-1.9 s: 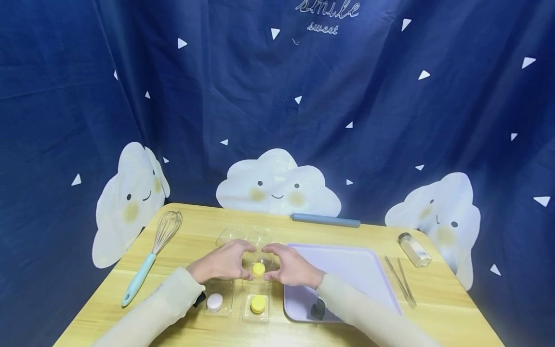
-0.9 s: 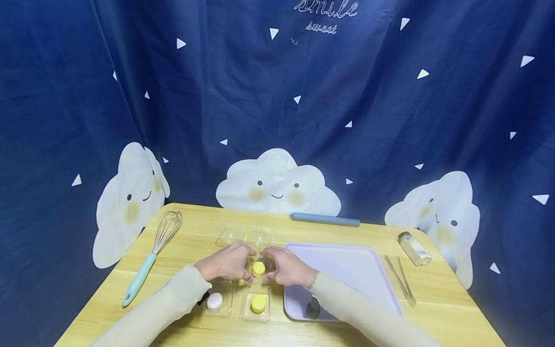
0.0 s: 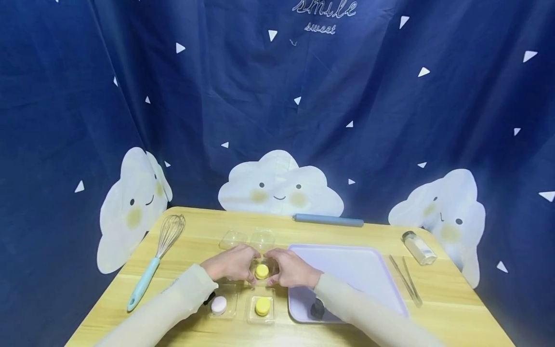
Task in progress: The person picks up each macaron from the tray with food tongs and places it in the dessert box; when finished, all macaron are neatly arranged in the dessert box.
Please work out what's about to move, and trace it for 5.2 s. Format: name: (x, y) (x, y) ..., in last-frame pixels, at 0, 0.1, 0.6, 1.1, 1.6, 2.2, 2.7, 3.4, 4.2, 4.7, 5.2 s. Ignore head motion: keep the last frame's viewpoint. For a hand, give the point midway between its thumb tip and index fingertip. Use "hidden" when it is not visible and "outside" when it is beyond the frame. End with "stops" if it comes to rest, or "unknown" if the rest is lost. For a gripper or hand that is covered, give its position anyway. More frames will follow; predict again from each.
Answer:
clear plastic dessert box lid: (233, 239) (233, 239) (233, 239) (233, 239) (233, 239) (233, 239) (233, 239) (234, 238) (237, 237) (240, 226) (242, 203)
left hand: (256, 272) (257, 273) (255, 267) (247, 244) (239, 225) (227, 232) (228, 237) (229, 238) (231, 236) (236, 224) (233, 204)
right hand: (263, 271) (264, 271) (265, 263) (259, 241) (249, 221) (241, 228) (241, 234) (241, 237) (240, 236) (243, 228) (253, 203)

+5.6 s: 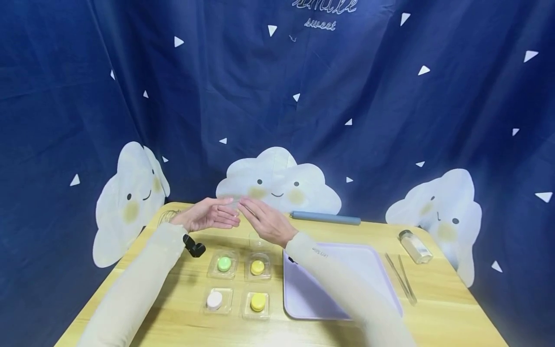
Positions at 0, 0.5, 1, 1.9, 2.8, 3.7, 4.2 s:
clear plastic dessert box lid: (237, 206) (234, 206) (229, 203) (241, 225) (221, 281) (215, 293) (215, 295)
left hand: (233, 208) (230, 207) (226, 203) (236, 226) (214, 280) (210, 294) (211, 296)
right hand: (244, 211) (243, 212) (240, 203) (246, 227) (227, 282) (222, 296) (222, 297)

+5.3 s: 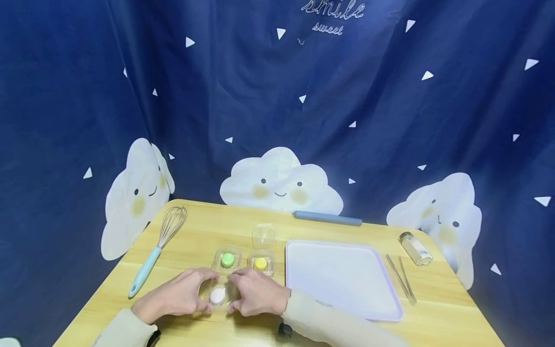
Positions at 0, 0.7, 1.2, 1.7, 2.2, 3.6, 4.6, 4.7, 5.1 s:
clear plastic dessert box lid: (263, 235) (263, 235) (263, 235) (263, 235) (263, 235) (265, 234) (266, 230) (268, 224) (271, 201)
left hand: (214, 296) (215, 293) (220, 241) (238, 199) (247, 194) (259, 233) (260, 230) (262, 224) (260, 199)
right hand: (225, 297) (224, 294) (230, 243) (258, 199) (276, 192) (270, 235) (268, 232) (269, 228) (275, 204)

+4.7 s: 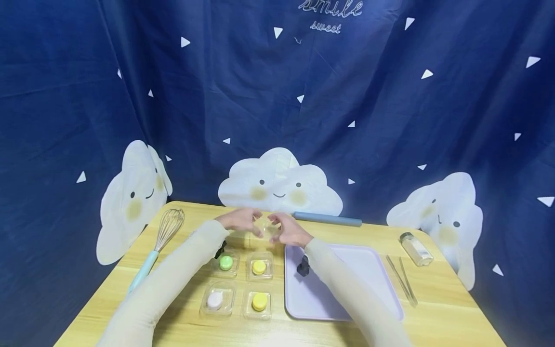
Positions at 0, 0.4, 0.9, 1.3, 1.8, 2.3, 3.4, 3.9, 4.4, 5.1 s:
clear plastic dessert box lid: (266, 227) (270, 203) (266, 206) (264, 205) (253, 202) (263, 223) (260, 275) (259, 295) (259, 301) (258, 302)
left hand: (260, 226) (258, 201) (261, 209) (259, 206) (251, 204) (260, 225) (257, 274) (252, 296) (253, 304) (250, 312)
right hand: (268, 229) (274, 205) (272, 210) (269, 208) (266, 202) (270, 221) (264, 276) (260, 297) (260, 304) (259, 308)

